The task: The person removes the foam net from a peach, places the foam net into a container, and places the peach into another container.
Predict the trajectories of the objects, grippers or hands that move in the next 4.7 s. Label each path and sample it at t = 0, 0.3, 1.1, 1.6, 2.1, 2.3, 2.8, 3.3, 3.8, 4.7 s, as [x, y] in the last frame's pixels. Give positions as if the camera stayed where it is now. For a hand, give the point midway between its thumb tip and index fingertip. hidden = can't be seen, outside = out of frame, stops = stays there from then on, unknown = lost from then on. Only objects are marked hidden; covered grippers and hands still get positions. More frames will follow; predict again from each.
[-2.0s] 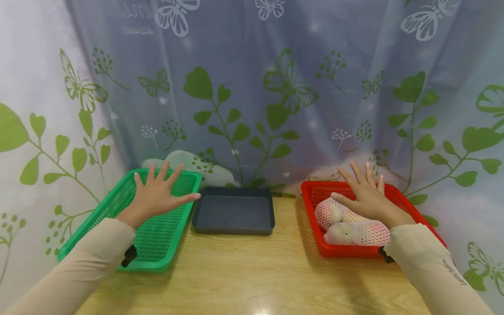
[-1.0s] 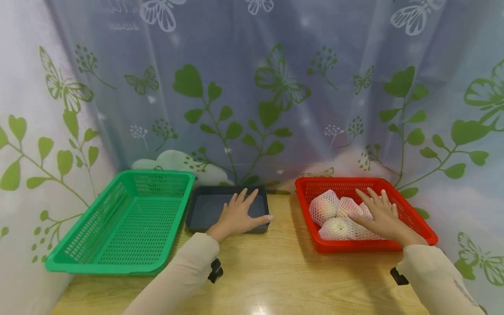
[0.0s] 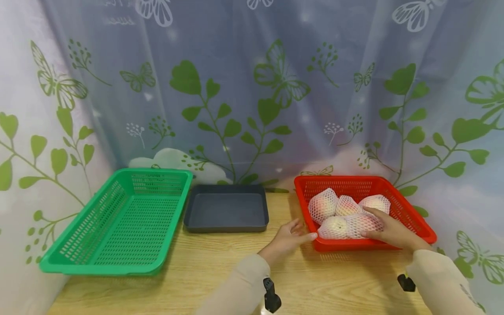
pink and yellow peach: [363, 226] [363, 226] [365, 226] [364, 225] [365, 225] [366, 224] [370, 219] [357, 208] [327, 209] [281, 223]
white foam net: [361, 226] [361, 226] [363, 226] [363, 225] [363, 225] [365, 224] [369, 219] [355, 208] [325, 209] [279, 223]
left hand: [304, 222] [309, 225] [310, 226] [310, 226] [310, 227] [310, 227] [311, 227] [309, 225] [298, 205] [273, 210]
right hand: [356, 217] [356, 219] [355, 222] [354, 221] [357, 219] [358, 218] [362, 212] [348, 201] [319, 203] [279, 217]

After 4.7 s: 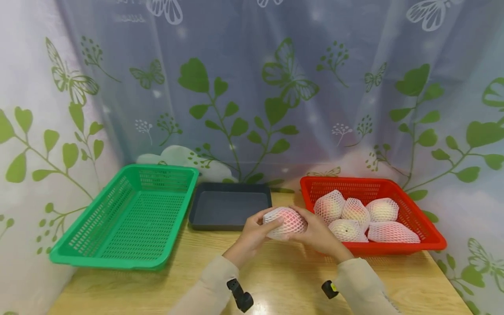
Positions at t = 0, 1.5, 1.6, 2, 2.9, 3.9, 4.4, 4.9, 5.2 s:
pink and yellow peach: [286, 223] [257, 238] [257, 238] [257, 239] [253, 240] stops
white foam net: [284, 223] [257, 238] [257, 238] [257, 239] [253, 240] stops
left hand: [279, 210] [246, 228] [247, 227] [246, 227] [238, 220] [219, 208] [217, 210] [226, 216] [234, 222]
right hand: [285, 218] [263, 231] [262, 231] [262, 231] [270, 224] [297, 213] [299, 215] [287, 216] [277, 219]

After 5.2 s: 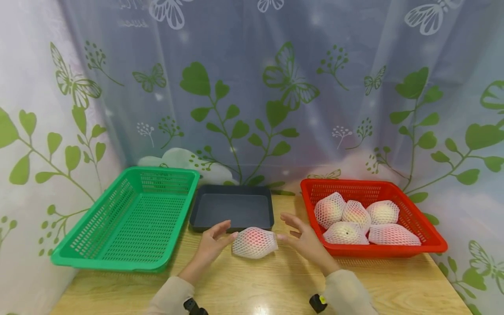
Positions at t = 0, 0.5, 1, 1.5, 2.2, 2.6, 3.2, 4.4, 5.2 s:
pink and yellow peach: [254, 242] [254, 242] [254, 242] [254, 243] [257, 234] [259, 229] [262, 225] [261, 224] [247, 224]
white foam net: [254, 242] [254, 242] [254, 242] [253, 243] [257, 234] [258, 229] [260, 225] [260, 224] [254, 225]
left hand: [235, 224] [241, 230] [245, 232] [247, 232] [249, 223] [251, 220] [238, 210] [245, 219] [241, 221]
right hand: [278, 221] [263, 230] [257, 234] [255, 235] [258, 229] [260, 224] [263, 219] stops

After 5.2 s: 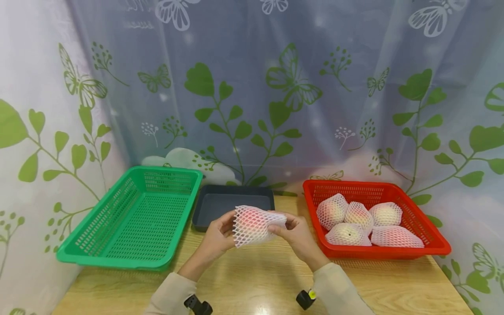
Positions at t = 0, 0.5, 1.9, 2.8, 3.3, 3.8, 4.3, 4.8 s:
pink and yellow peach: [250, 224] [245, 226] [205, 220] [157, 214] [151, 226] [152, 231] [153, 231] [160, 232]
white foam net: [257, 225] [253, 227] hidden [252, 205] [242, 213] stops
left hand: [243, 221] [240, 222] [205, 215] [159, 209] [153, 218] [156, 223] [158, 222] [160, 223]

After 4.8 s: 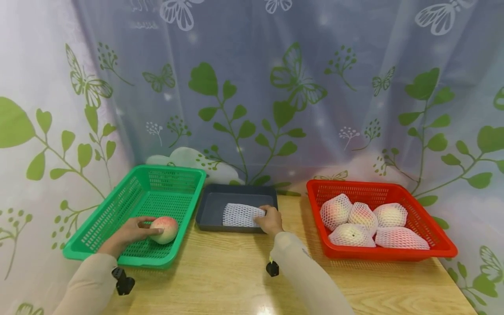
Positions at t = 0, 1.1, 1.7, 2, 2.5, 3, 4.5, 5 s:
left hand: [164, 221] [165, 211] [190, 201] [206, 203] [231, 205] [265, 214] [319, 234] [321, 233]
right hand: [256, 211] [259, 202] [274, 191] [288, 188] [310, 198] [331, 207] [345, 227] [340, 230]

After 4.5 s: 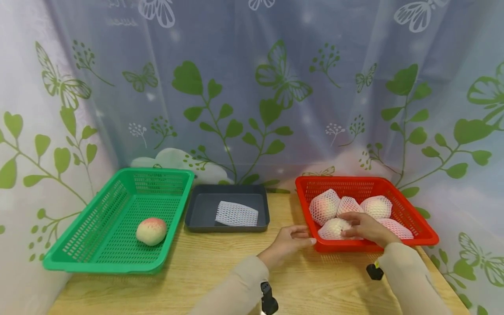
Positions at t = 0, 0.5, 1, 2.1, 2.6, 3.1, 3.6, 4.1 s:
pale peach in foam net: [335, 229] [335, 229] [335, 231] [338, 227] [345, 222] [345, 218] [331, 211] [305, 215]
left hand: [309, 230] [310, 229] [311, 228] [311, 229] [312, 229] [309, 225] [304, 213] [285, 206]
right hand: [334, 222] [329, 225] [329, 227] [333, 220] [341, 213] [341, 208] [331, 203] [305, 206]

